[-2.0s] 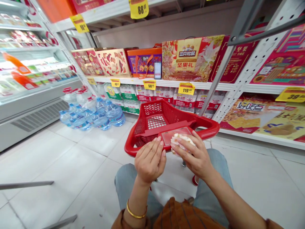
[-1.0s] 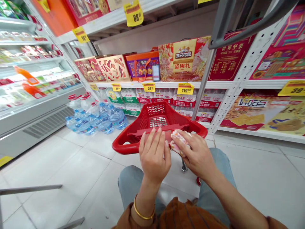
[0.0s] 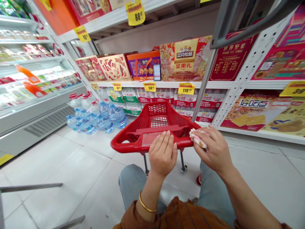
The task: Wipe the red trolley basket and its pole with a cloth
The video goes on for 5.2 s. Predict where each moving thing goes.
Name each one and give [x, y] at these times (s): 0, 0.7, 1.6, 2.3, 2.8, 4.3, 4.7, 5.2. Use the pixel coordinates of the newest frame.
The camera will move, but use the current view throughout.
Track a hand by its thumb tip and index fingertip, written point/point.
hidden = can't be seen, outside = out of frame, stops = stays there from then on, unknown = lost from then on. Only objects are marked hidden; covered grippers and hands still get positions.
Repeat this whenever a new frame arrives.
red shopping trolley with pole: [158, 124] [158, 124] [157, 130] [155, 131] [156, 132] [160, 133] [165, 131] [170, 131]
white and pink cloth: [198, 139] [195, 142] [191, 151] [189, 149] [190, 152] [180, 154] [185, 147] [182, 148]
left hand: [174, 145]/[175, 135] [170, 147]/[173, 139] [155, 148]/[159, 142] [176, 160]/[180, 154] [180, 162]/[183, 154] [163, 163]/[170, 164] [158, 160]/[165, 162] [158, 152]/[161, 158]
right hand: [195, 140]/[191, 134] [192, 143]/[187, 138] [190, 153]/[184, 149] [190, 150]/[183, 146] [189, 154]/[183, 148] [181, 163]/[178, 158] [184, 155]/[183, 151] [178, 151]/[176, 146]

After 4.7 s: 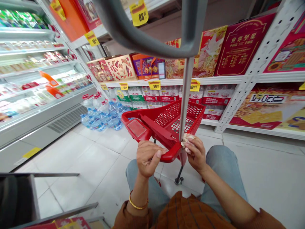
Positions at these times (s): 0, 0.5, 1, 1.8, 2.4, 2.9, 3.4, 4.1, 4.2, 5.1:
red shopping trolley with pole: [167, 125] [172, 126] [175, 124] [177, 124] [175, 123] [173, 123] stops
white and pink cloth: [187, 142] [183, 142] [180, 145] [178, 146] [181, 140] [173, 146] [179, 140] [170, 144] [172, 143] [168, 143]
left hand: [160, 151]/[167, 154] [160, 145]/[163, 150] [174, 149]/[174, 143] [172, 148]/[173, 144] [169, 147]/[170, 144] [165, 148]/[167, 145] [160, 148]/[162, 145] stops
right hand: [186, 149]/[185, 145] [180, 145]/[178, 140] [180, 147]/[174, 140] [175, 151]/[174, 137] [180, 143]/[175, 135] [172, 147]/[168, 137] [178, 141]/[172, 134] [170, 145]/[164, 138] [170, 146]/[166, 137] [168, 147]/[163, 140]

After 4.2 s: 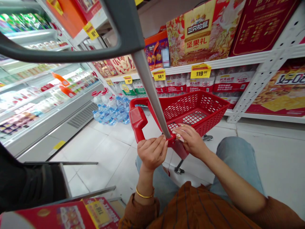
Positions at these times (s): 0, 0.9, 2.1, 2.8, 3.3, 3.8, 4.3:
left hand: [165, 142]/[168, 139] [164, 142]/[167, 139] [173, 141]/[171, 129] [172, 141]/[172, 134] stops
right hand: [177, 139]/[172, 130] [175, 140]/[169, 133] [174, 142]/[169, 136] [180, 140]/[175, 133] [178, 141]/[170, 134] [184, 138]/[178, 133] [175, 144]/[171, 135]

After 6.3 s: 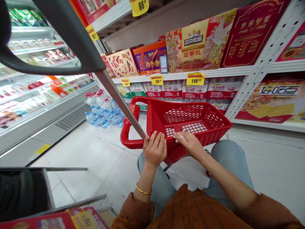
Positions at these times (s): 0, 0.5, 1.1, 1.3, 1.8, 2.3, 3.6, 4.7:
left hand: [165, 141]/[166, 135] [177, 140]/[172, 133] [176, 137]/[172, 131] [176, 137]/[172, 130] [177, 138]/[173, 132] [177, 136]/[173, 130] [174, 134]/[173, 129] [173, 133]/[173, 130]
right hand: [180, 141]/[173, 134] [175, 140]/[170, 133] [180, 137]/[174, 130] [181, 136]/[175, 129] [176, 137]/[170, 129] [182, 135]/[176, 129] [177, 134]/[172, 127] [179, 133]/[173, 129]

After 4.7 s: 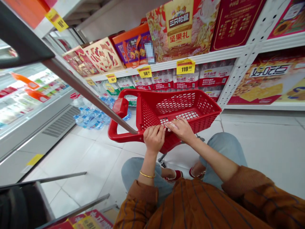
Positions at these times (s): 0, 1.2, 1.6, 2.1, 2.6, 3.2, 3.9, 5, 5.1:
white and pink cloth: [168, 126] [177, 121] [177, 122] [181, 122] [178, 122] [181, 122] [178, 124] [188, 122] [189, 122]
left hand: [165, 129]/[164, 126] [163, 125]/[164, 122] [177, 124]/[175, 116] [178, 128]/[177, 118] [178, 128]/[177, 120] [176, 127]/[176, 120] [176, 127]/[176, 121] [186, 125]/[186, 118] [186, 126]/[186, 118]
right hand: [171, 128]/[165, 124] [177, 124]/[173, 119] [177, 123]/[174, 118] [185, 123]/[179, 120] [179, 124]/[175, 119] [184, 123]/[179, 119] [180, 125]/[174, 120] [190, 123]/[186, 119] [191, 123]/[186, 120]

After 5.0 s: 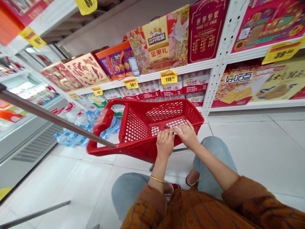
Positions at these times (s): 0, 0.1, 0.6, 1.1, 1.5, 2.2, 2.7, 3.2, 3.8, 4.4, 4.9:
red shopping trolley with pole: [149, 127] [149, 127] [147, 127] [147, 128] [147, 128] [145, 128] [143, 127] [142, 127] [142, 127] [144, 126] [150, 124]
white and pink cloth: [175, 131] [176, 131] [189, 126] [176, 132] [186, 128] [179, 131] [188, 127] [183, 128] [182, 125] [192, 121] [188, 127]
left hand: [174, 135]/[172, 127] [173, 136]/[173, 128] [172, 135]/[173, 129] [172, 136]/[173, 130] [171, 136]/[173, 130] [168, 137]/[171, 131] [168, 136]/[167, 130] [178, 133]/[180, 125] [175, 132]/[177, 125] [177, 130]/[179, 123] [179, 129]/[187, 124]
right hand: [177, 132]/[173, 129] [179, 132]/[173, 129] [189, 127]/[185, 125] [177, 133]/[172, 129] [186, 129]/[181, 127] [181, 131]/[176, 129] [188, 128]/[184, 125] [184, 129]/[180, 126] [184, 127]/[180, 124] [191, 124]/[190, 118] [184, 129]/[192, 122]

